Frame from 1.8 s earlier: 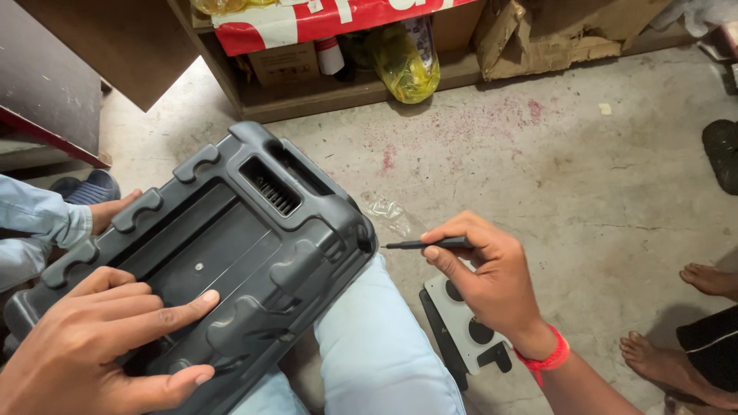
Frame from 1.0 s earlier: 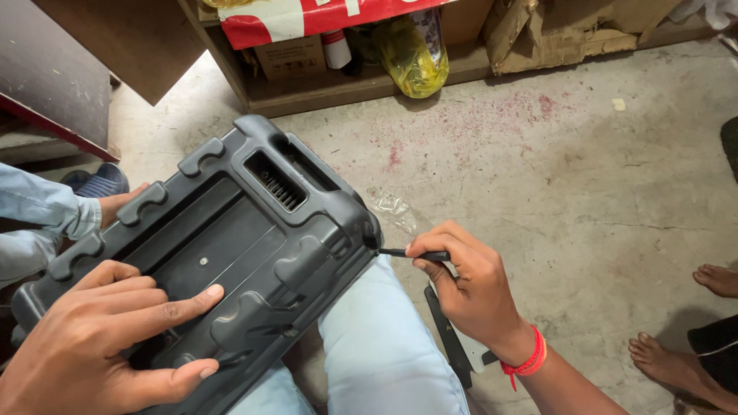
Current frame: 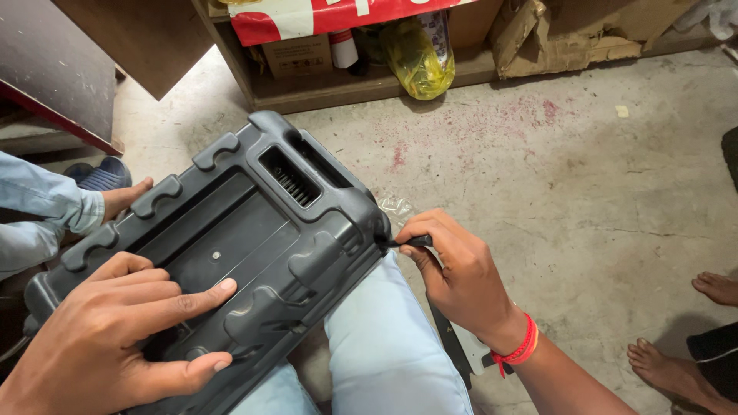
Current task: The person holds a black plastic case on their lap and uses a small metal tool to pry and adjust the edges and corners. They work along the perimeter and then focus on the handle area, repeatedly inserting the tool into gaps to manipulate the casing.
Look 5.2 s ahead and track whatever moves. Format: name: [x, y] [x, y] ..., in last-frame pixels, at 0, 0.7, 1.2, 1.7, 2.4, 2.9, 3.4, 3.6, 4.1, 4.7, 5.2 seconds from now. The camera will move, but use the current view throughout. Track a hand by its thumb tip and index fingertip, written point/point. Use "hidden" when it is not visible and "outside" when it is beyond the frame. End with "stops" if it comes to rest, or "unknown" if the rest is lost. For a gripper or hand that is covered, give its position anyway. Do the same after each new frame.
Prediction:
black plastic case: [221, 263] [221, 264] [221, 272] [214, 282] [215, 282] [213, 284] [211, 282] [210, 282] [212, 284] [204, 283] [204, 285]
small black screwdriver: [411, 242] [397, 239] [390, 234] [401, 238] [407, 236] [401, 235] [399, 237] [403, 233] [408, 232] [398, 241] [403, 240]
left hand: [215, 364]/[221, 289] [223, 361]/[226, 289] [248, 359]/[248, 290] [258, 369]/[256, 291] [258, 367]/[251, 290] [254, 366]/[248, 292] [252, 366]/[246, 290] [251, 369]/[245, 292] [252, 363]/[245, 288] [251, 372]/[242, 294] [249, 368]/[241, 294]
right hand: [404, 245]/[406, 236] [388, 246]/[391, 227] [394, 249]/[402, 235] [441, 244]/[426, 233] [429, 244]/[438, 220] [412, 239]/[434, 228] [429, 238]/[433, 223] [425, 235]/[433, 223] [432, 237]/[439, 218] [429, 241]/[445, 237] [418, 255]/[434, 233]

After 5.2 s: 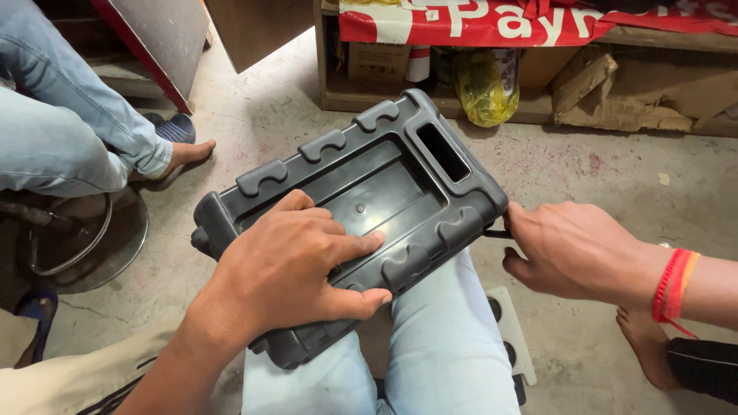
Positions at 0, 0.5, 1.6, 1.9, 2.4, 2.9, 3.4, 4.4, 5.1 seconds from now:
small black screwdriver: [500, 234] [494, 236] [519, 225] [550, 235] [522, 237] [515, 218] [508, 221] stops
left hand: [384, 304]/[374, 242] [383, 306]/[375, 243] [368, 292]/[372, 233] [339, 293]/[351, 232] [323, 297]/[339, 232] [341, 297]/[351, 234] stops
right hand: [514, 251]/[533, 234] [538, 247]/[533, 233] [520, 233]/[524, 220] [567, 237]/[565, 234] [521, 237]/[525, 231] [499, 223]/[520, 199] [506, 225]/[517, 207] [502, 219]/[514, 206] [503, 226]/[512, 214]

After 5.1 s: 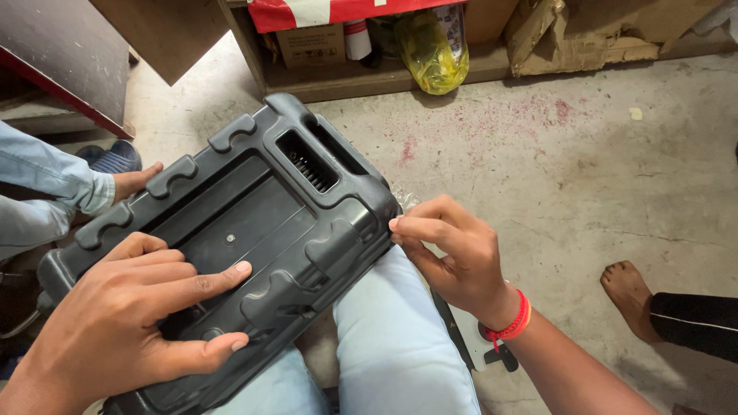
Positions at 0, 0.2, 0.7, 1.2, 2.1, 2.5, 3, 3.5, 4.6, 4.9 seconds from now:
small black screwdriver: [398, 231] [399, 227] [397, 227] [399, 216] [407, 216] [403, 219] [400, 227] [404, 224] [403, 220] [401, 220]
right hand: [400, 233]/[399, 221] [408, 238]/[405, 226] [397, 234]/[397, 221] [394, 223]/[406, 209] [398, 220]/[421, 212] [404, 226]/[402, 210] [387, 245]/[402, 216] [402, 226]/[404, 213] [409, 218]/[406, 211] [389, 221]/[404, 208]

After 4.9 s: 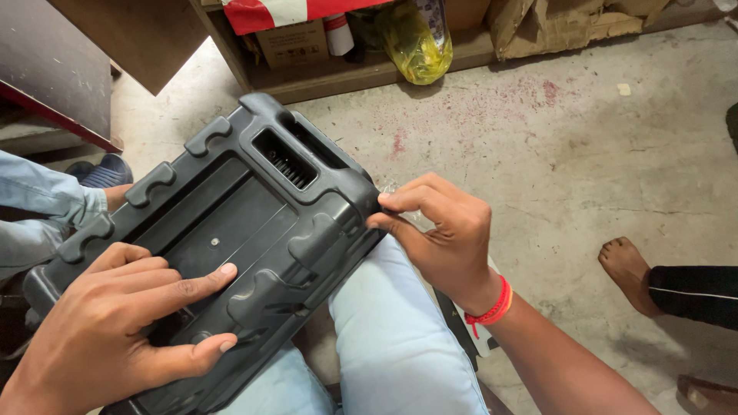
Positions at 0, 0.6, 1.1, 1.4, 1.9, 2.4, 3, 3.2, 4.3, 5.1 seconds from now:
small black screwdriver: [385, 211] [385, 210] [392, 212] [389, 218] [388, 218] [389, 218] [386, 224] [395, 225] [397, 228] [392, 220]
left hand: [223, 344]/[226, 271] [222, 345]/[224, 273] [222, 346]/[224, 271] [224, 346]/[224, 272] [224, 344]/[225, 272] [224, 347]/[225, 272] [225, 346]/[226, 272] [224, 345]/[225, 271] [224, 346]/[225, 270] [241, 336]/[239, 271]
right hand: [374, 213]/[387, 199] [389, 208]/[389, 199] [389, 208]/[389, 198] [381, 231]/[397, 212] [382, 221]/[391, 203] [389, 218]/[393, 207] [386, 230]/[387, 209] [397, 221]/[396, 205] [394, 227]/[408, 218] [390, 222]/[400, 208]

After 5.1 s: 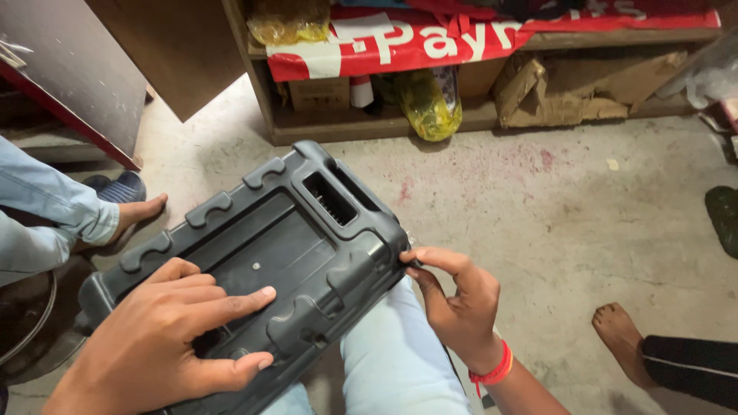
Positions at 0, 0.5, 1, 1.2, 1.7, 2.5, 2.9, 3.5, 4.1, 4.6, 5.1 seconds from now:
left hand: [258, 362]/[262, 297] [265, 363]/[271, 298] [269, 364]/[276, 292] [271, 362]/[276, 291] [271, 362]/[276, 291] [272, 363]/[275, 292] [272, 362]/[274, 292] [264, 358]/[273, 290] [256, 359]/[262, 293] [248, 365]/[254, 295] [242, 368]/[251, 293]
right hand: [411, 264]/[423, 252] [412, 263]/[426, 250] [415, 252]/[424, 244] [413, 257]/[424, 243] [423, 258]/[436, 246] [406, 264]/[427, 244] [421, 253]/[425, 240] [408, 264]/[430, 257] [414, 256]/[420, 241] stops

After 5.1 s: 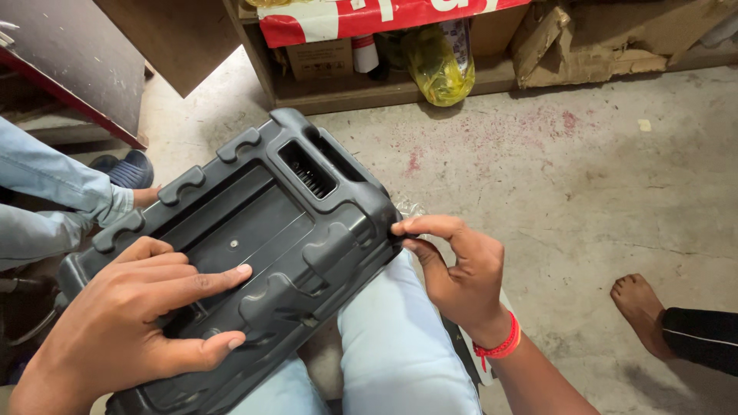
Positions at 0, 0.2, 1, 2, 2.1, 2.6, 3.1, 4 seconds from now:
small black screwdriver: [406, 235] [404, 241] [403, 244] [420, 236] [411, 239] [403, 241] [485, 231] [433, 261]
left hand: [232, 346]/[240, 271] [229, 347]/[237, 272] [229, 347]/[238, 272] [228, 346]/[237, 272] [229, 347]/[239, 273] [230, 346]/[239, 272] [209, 341]/[227, 268] [215, 335]/[227, 257]
right hand: [404, 234]/[409, 221] [394, 251]/[411, 229] [399, 249]/[410, 229] [420, 235]/[431, 223] [416, 240]/[424, 230] [410, 248]/[413, 233] [478, 218]/[473, 204] [383, 224]/[374, 218]

